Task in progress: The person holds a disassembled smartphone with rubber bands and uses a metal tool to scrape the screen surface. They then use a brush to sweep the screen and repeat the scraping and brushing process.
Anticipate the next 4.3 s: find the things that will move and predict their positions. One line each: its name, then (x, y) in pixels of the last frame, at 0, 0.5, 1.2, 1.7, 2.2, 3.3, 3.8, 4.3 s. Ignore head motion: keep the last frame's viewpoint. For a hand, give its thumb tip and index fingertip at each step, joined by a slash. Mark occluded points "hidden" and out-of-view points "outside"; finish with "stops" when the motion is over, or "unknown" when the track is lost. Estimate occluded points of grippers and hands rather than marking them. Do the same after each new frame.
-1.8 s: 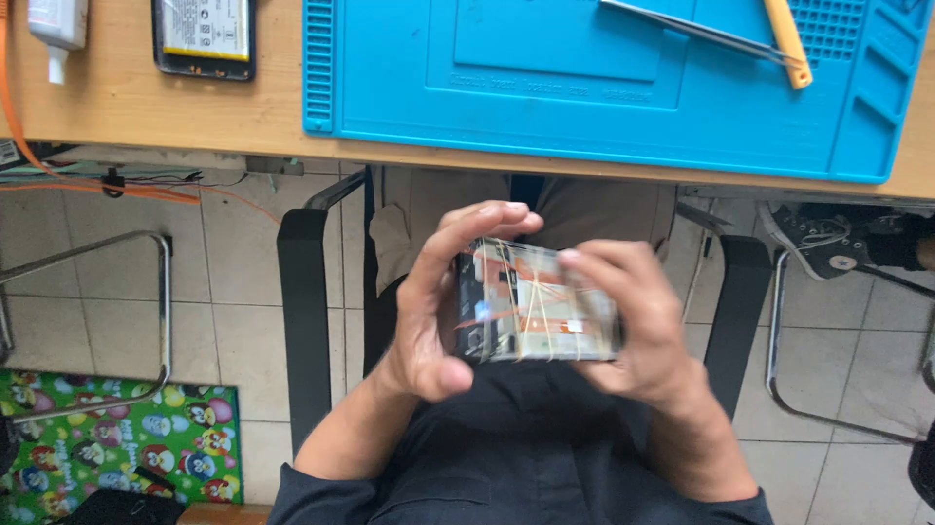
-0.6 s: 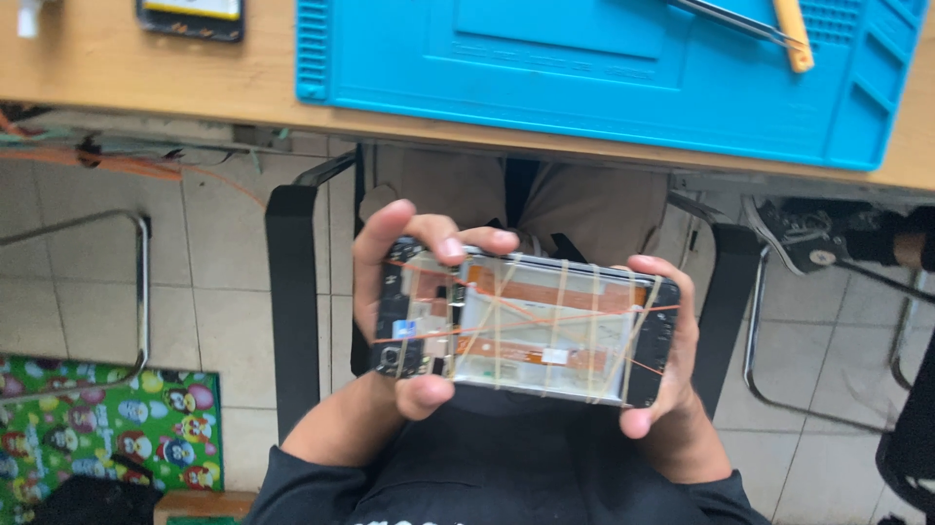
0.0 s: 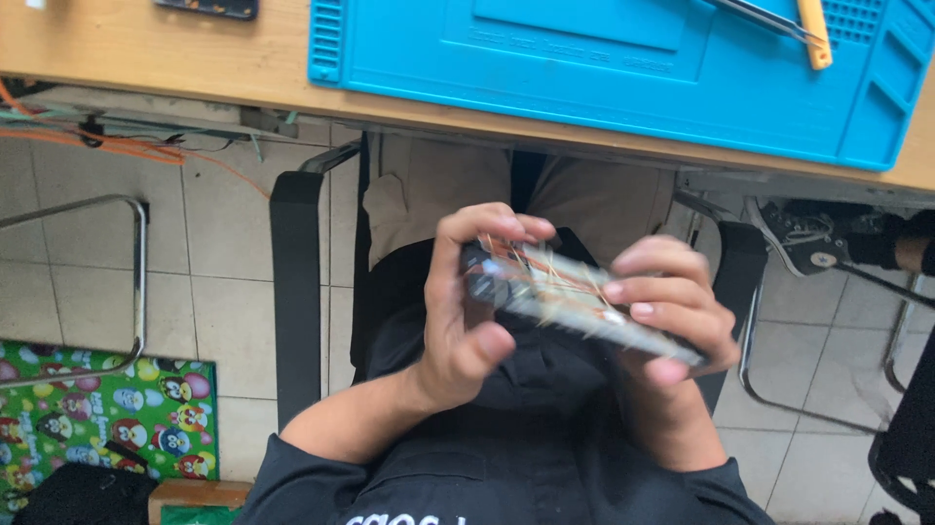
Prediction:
disassembled smartphone with rubber bands: (577, 300) (613, 295) (592, 294) (485, 66) (466, 45) (471, 28) stops
metal tweezers: (765, 17) (765, 17) (765, 17) outside (785, 37) outside outside outside
left hand: (501, 335)/(513, 235) (541, 306)/(504, 227) (531, 288)/(538, 263) (442, 96)/(432, 85) (459, 92)/(421, 70) (446, 55)/(421, 46) stops
right hand: (668, 380)/(638, 311) (667, 335)/(652, 307) (642, 339)/(631, 302) (747, 22)/(755, 3) (824, 94)/(815, 77) (717, 65)/(735, 46) (771, 4)/(722, 48) (723, 27)/(700, 37)

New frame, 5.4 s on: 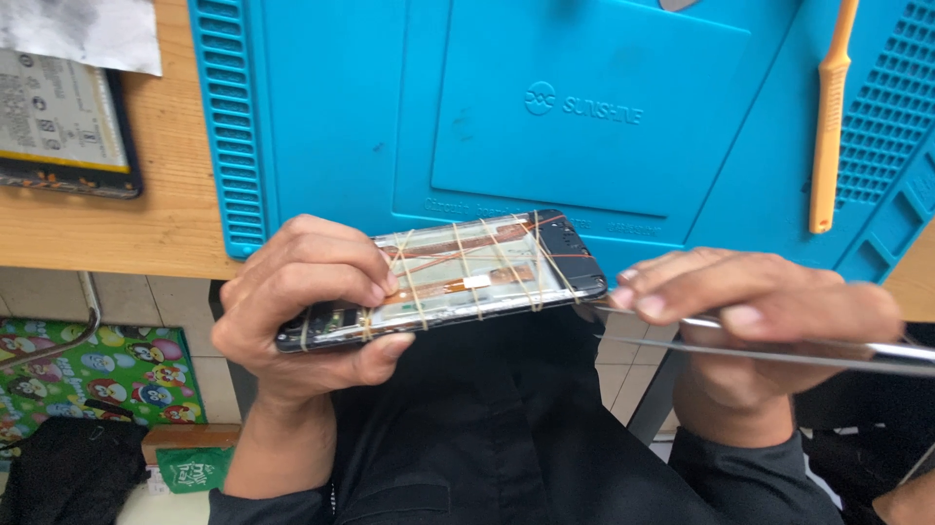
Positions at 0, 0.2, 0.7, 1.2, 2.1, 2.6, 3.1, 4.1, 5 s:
disassembled smartphone with rubber bands: (446, 279) (443, 282) (436, 277) (428, 279) (426, 284) (424, 286) (416, 290) (416, 295) (404, 301)
metal tweezers: (774, 344) (742, 379) (689, 376) (681, 356) (657, 376) (649, 369) (578, 423) (550, 436) (523, 447)
left hand: (413, 327)/(378, 293) (414, 335)/(384, 295) (414, 333)/(383, 297) (414, 335)/(379, 297) (413, 339)/(378, 300) (422, 348)/(383, 303) (385, 341)/(388, 297) (388, 333)/(388, 299) (375, 339)/(378, 307)
right hand: (802, 340)/(718, 327) (733, 381)/(703, 355) (593, 380)/(620, 340) (606, 363)/(619, 332) (587, 388)/(607, 351) (568, 385)/(588, 344) (548, 426)/(520, 377) (463, 451)/(474, 387) (490, 437)/(459, 389)

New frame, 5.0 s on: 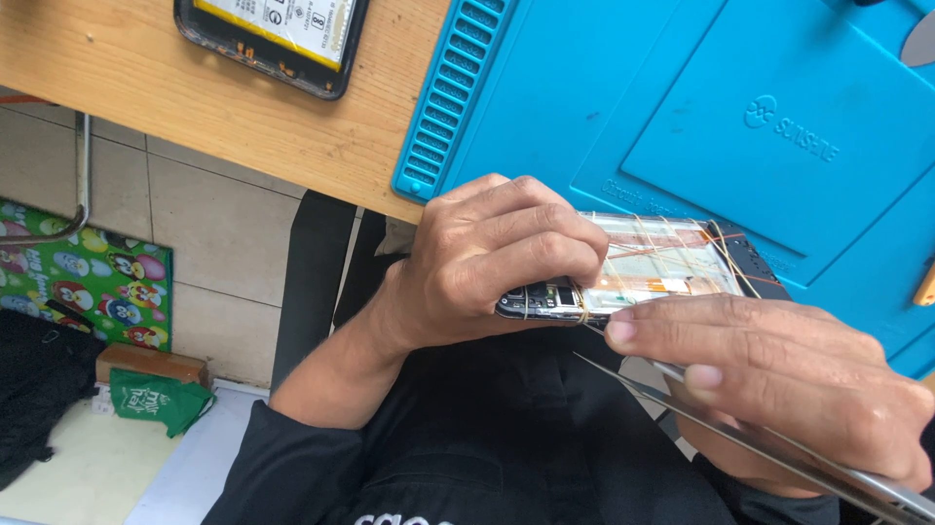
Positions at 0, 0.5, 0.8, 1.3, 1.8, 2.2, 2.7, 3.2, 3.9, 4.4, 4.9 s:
disassembled smartphone with rubber bands: (637, 270) (637, 272) (634, 270) (638, 274) (635, 282) (631, 280) (629, 286) (473, 340) (187, 429) (146, 424) (178, 418)
metal tweezers: (760, 440) (751, 450) (729, 454) (730, 500) (650, 523) (621, 492) (583, 518) outside (674, 177) stops
orange toothbrush: (926, 286) (926, 286) (926, 286) (926, 286) (926, 286) (926, 286) (926, 286) (926, 286) (602, 344) (406, 379) (394, 310)
left hand: (604, 301)/(585, 270) (605, 295)/(587, 274) (596, 305)/(584, 270) (605, 302)/(588, 276) (602, 281)/(585, 278) (592, 280)/(584, 275) (590, 274)/(584, 284) (425, 392)/(379, 359) (182, 484)/(167, 481) (171, 488)/(140, 477) (182, 477)/(174, 466)
right hand: (732, 424)/(696, 370) (748, 428)/(692, 372) (624, 389)/(652, 371) (612, 373)/(630, 376) (601, 402)/(622, 374) (591, 396)/(616, 371) (568, 389)/(596, 374) (840, 283)/(828, 267) (756, 286)/(781, 281) (442, 398)/(431, 374) (442, 336)/(412, 337)

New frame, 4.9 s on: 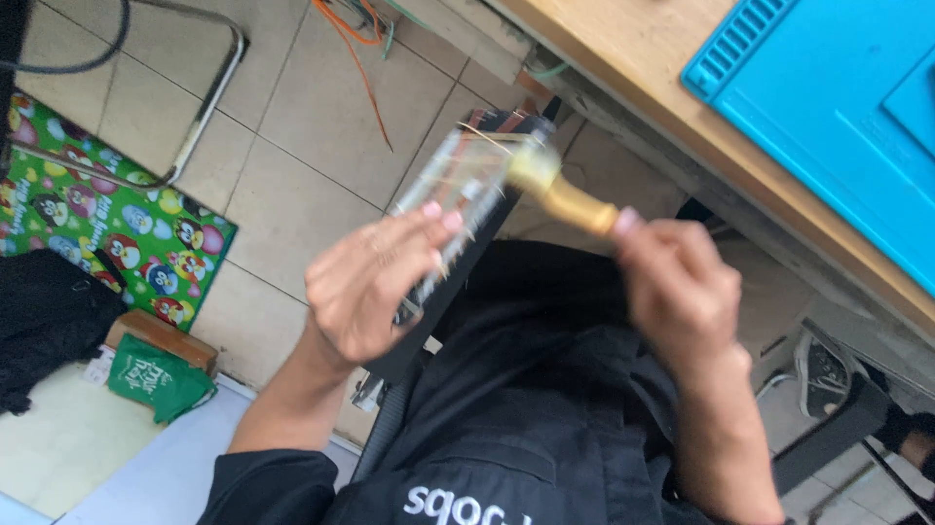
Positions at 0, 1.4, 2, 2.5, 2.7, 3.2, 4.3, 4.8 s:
disassembled smartphone with rubber bands: (465, 204) (515, 194) (501, 216) (502, 234) (497, 229) (547, 229) outside outside
orange toothbrush: (599, 216) (614, 283) (602, 254) (625, 247) (671, 234) outside outside outside
left hand: (440, 270)/(433, 258) (488, 259)/(485, 232) (450, 277)/(450, 267) (453, 291)/(452, 289) (442, 287)/(447, 284) (512, 278)/(475, 271) outside outside
right hand: (629, 258)/(613, 243) (604, 323)/(593, 318) (640, 290)/(634, 269) (662, 270)/(658, 254) (687, 266)/(689, 241) outside outside outside

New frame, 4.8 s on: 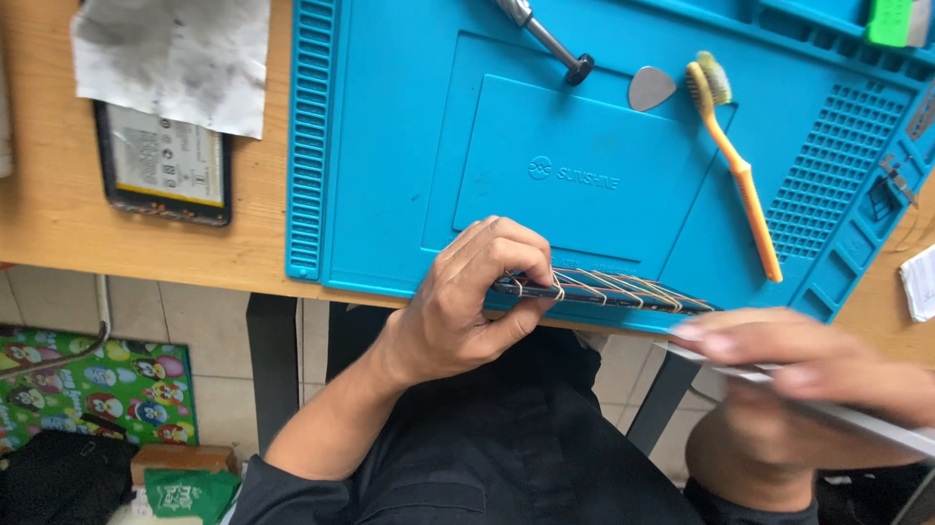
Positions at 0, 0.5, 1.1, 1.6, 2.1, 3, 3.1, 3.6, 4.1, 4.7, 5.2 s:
disassembled smartphone with rubber bands: (602, 292) (574, 271) (570, 271) (574, 270) (577, 270) (582, 272) (581, 273) (590, 278) stops
metal tweezers: (811, 400) (651, 356) (629, 347) (641, 349) (644, 351) (666, 354) (682, 354) (720, 360) (739, 343) (747, 333) (717, 355)
left hand: (550, 291)/(546, 280) (546, 288)/(538, 272) (545, 279)/(535, 272) (545, 279)/(532, 272) (528, 270)/(532, 273) (514, 270)/(532, 278) (527, 270)/(534, 275) (544, 274)/(538, 276) stops
right hand: (709, 390)/(773, 376) (578, 363)/(582, 328) (578, 369)/(564, 322) (556, 354)/(570, 315) (560, 345)/(561, 314) (569, 342)/(567, 322) (601, 339)/(586, 327) (637, 386)/(672, 349) (689, 360)/(674, 336) (669, 346)/(686, 325) (646, 356)/(642, 333)

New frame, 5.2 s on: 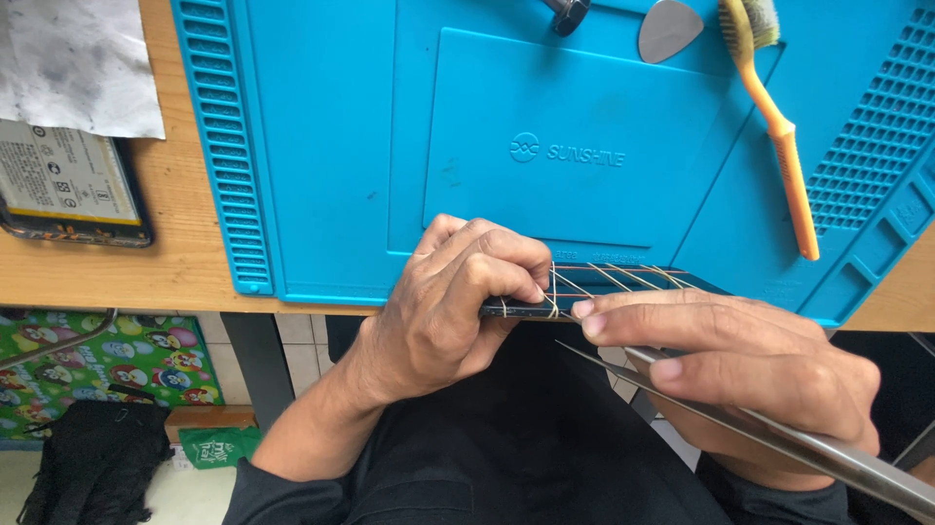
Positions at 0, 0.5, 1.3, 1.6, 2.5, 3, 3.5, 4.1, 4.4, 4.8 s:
disassembled smartphone with rubber bands: (596, 289) (599, 287) (601, 287) (597, 288) (592, 319) (604, 312) stops
metal tweezers: (752, 423) (759, 416) (757, 420) (754, 395) (817, 470) (751, 498) (744, 485) (736, 499) stops
left hand: (530, 278)/(527, 293) (533, 282)/(531, 293) (534, 279)/(532, 296) (526, 273)/(531, 295) (573, 424)/(609, 399) (551, 340)/(547, 328) (547, 346)/(547, 329) (552, 338)/(546, 330) stops
right hand: (657, 400)/(652, 374) (654, 388)/(643, 359) (652, 397)/(648, 357) (669, 382)/(662, 349) (641, 414)/(701, 404) (596, 422)/(585, 404) (584, 413)/(587, 403) (575, 414)/(573, 399) (590, 410)/(589, 400) (580, 412)/(576, 393)

